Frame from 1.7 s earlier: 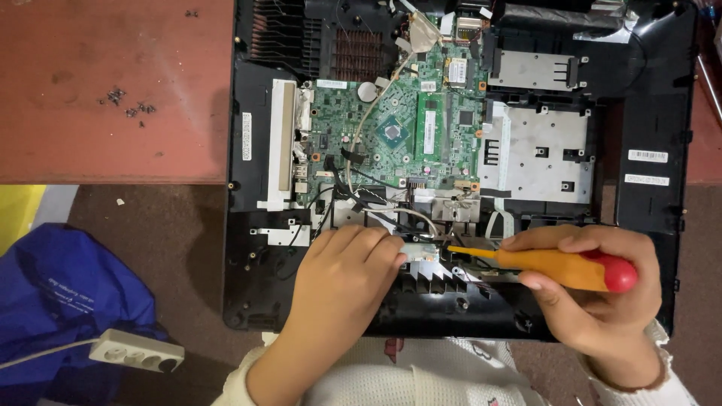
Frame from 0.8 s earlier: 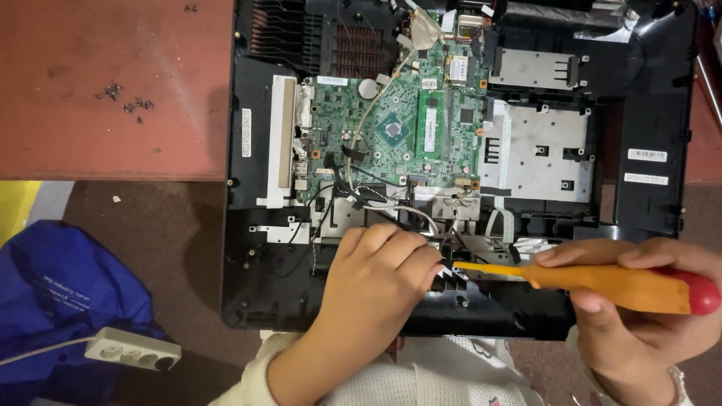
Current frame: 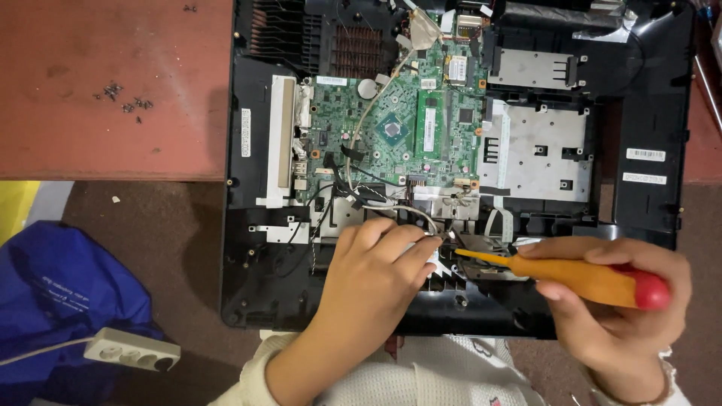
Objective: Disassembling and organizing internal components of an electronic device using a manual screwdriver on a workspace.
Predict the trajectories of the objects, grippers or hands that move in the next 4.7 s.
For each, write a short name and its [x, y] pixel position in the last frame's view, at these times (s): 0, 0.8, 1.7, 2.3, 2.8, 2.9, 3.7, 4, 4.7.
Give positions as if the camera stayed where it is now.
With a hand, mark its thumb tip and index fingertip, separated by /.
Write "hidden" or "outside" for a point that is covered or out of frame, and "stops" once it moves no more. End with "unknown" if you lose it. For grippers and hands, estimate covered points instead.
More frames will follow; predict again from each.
yellow screwdriver with red cap: [573, 274] [559, 249] [503, 270] [506, 273] [504, 268] [501, 265] [507, 254] [493, 266] [500, 282]
left hand: [427, 266]/[434, 242] [420, 260]/[425, 243] [450, 275]/[448, 248] [450, 263]/[467, 244] [434, 255]/[444, 260] [440, 258]/[443, 255] [441, 264]/[461, 247] [448, 260]/[459, 247] [391, 340]/[402, 349]
right hand: [546, 281]/[604, 255] [539, 259]/[586, 227] [477, 305]/[526, 241] [478, 288]/[508, 237] [505, 276]/[484, 244] [496, 278]/[495, 248] [477, 268]/[481, 246] [450, 284]/[481, 252] [539, 295]/[526, 276]

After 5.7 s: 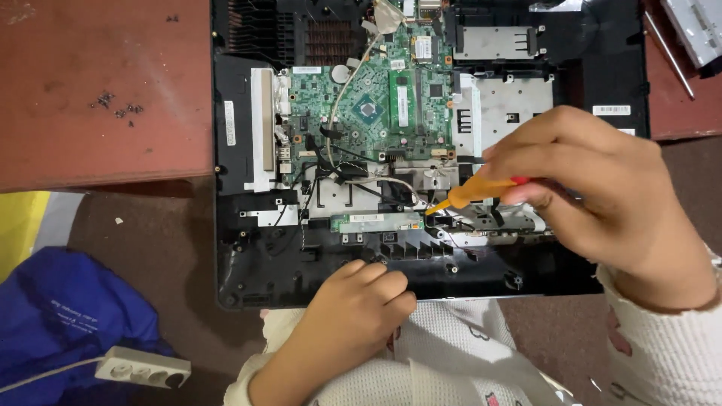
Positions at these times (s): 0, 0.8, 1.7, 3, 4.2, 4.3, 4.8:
yellow screwdriver with red cap: [483, 188] [458, 206] [475, 194] [382, 225] [358, 216] [334, 214] [335, 219]
left hand: [387, 300]/[389, 315] [391, 295]/[395, 309] [398, 297]/[400, 308] [414, 302]/[395, 319] [402, 305]/[395, 321] stops
right hand: [511, 191]/[490, 169] [434, 200]/[504, 210] [476, 176]/[512, 185] [391, 215]/[395, 215] [377, 235]/[372, 195] [388, 235]/[336, 209] [306, 242]/[381, 235]

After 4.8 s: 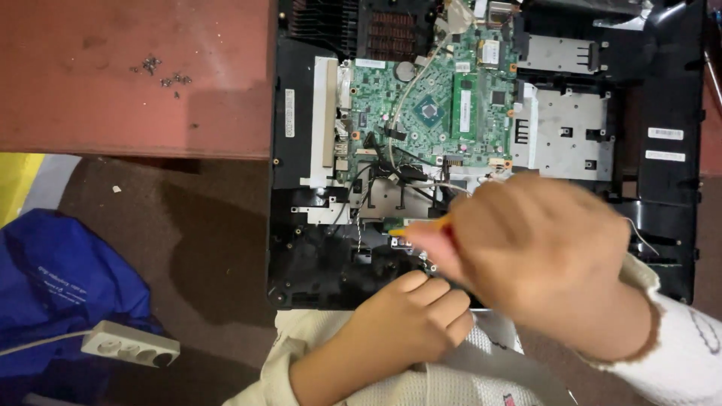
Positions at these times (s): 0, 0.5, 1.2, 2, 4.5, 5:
yellow screwdriver with red cap: [434, 227] [626, 197] [632, 191] outside [679, 260] [492, 250]
open black computer chassis with motherboard: [489, 124] [489, 124] [497, 128] [508, 115] hidden hidden
left hand: [450, 311]/[445, 330] [444, 307]/[446, 318] [326, 193]/[314, 164] [327, 200]/[300, 153] unknown
right hand: [407, 250]/[480, 247] [654, 210]/[617, 177] [597, 205]/[687, 150] outside [677, 243]/[673, 235] [490, 247]/[487, 251]

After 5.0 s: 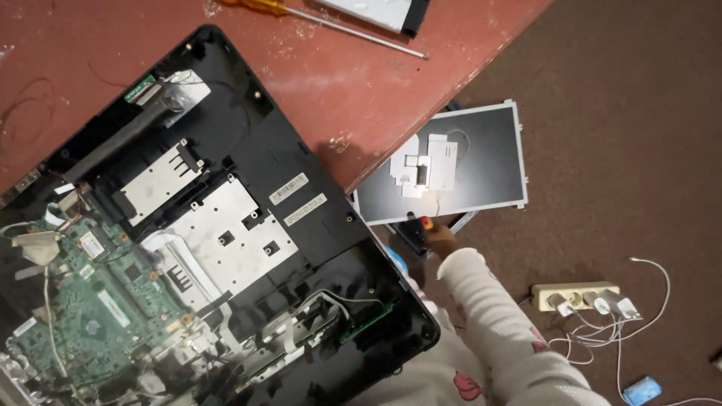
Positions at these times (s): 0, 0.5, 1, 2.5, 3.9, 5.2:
yellow screwdriver with red cap: [428, 226] hidden hidden hidden [489, 229] [500, 54]
open black computer chassis with motherboard: hidden hidden [187, 273] [170, 289] [170, 289] hidden
silver optical drive with black bezel: [378, 11] [378, 11] [378, 11] [378, 11] [378, 11] outside
right hand: [421, 226]/[426, 228] [408, 264]/[402, 254] [372, 236]/[364, 227] [429, 200]/[423, 190] [464, 221]/[469, 202] [461, 30]/[494, 27]

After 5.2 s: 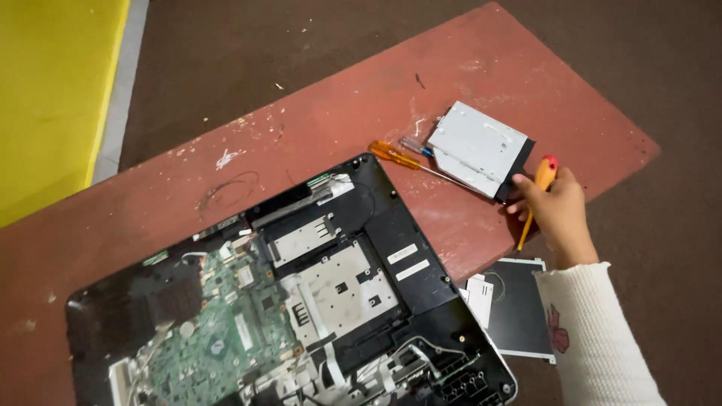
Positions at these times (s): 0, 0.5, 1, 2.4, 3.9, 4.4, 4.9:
yellow screwdriver with red cap: [539, 192] [538, 194] [560, 235] [494, 252] [487, 251] stops
silver optical drive with black bezel: [481, 150] [494, 147] [539, 160] [438, 255] [413, 262] stops
right hand: [515, 176]/[534, 178] [531, 170]/[544, 183] [554, 219]/[560, 220] [483, 253]/[475, 249] [474, 253]/[461, 233] [468, 249]/[460, 227] [467, 250]/[461, 228]

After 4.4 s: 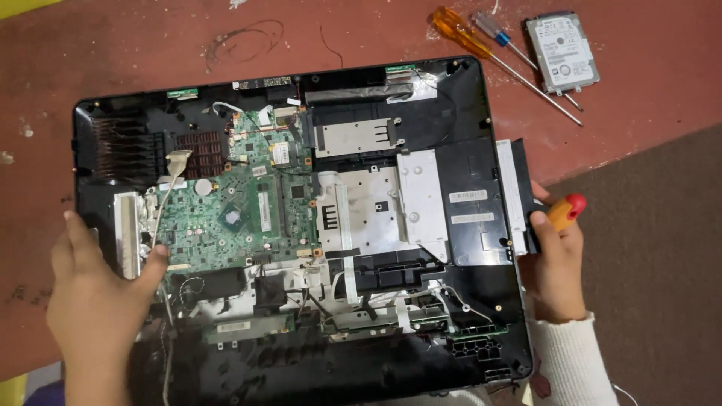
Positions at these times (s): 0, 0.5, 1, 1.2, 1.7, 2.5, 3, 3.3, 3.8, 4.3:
yellow screwdriver with red cap: [555, 219] [554, 222] [525, 221] [547, 227] [517, 209] [517, 208] [520, 208] [521, 208] [597, 179] hidden
open black computer chassis with motherboard: [293, 222] [293, 224] [295, 228] [298, 228] [297, 227] [291, 227] [293, 227] [292, 229] [294, 230] [339, 213]
silver optical drive with black bezel: [463, 203] [461, 203] [415, 210] [414, 209] [388, 211] [379, 208] stops
left hand: [159, 251]/[65, 213] [157, 250]/[64, 211] [157, 251]/[63, 213] [156, 253]/[62, 214] [151, 253]/[39, 218] [338, 283]/[324, 253] [322, 257]/[314, 241] [318, 250]/[315, 240] [105, 305]/[62, 292] [120, 330]/[132, 324]
right hand: [533, 214]/[530, 186] [530, 215]/[531, 187] [515, 225]/[503, 225] [528, 220]/[519, 198] [508, 221]/[488, 196] [500, 223]/[481, 205] [503, 221]/[481, 211] [516, 215]/[495, 210] [581, 168]/[604, 167] unknown

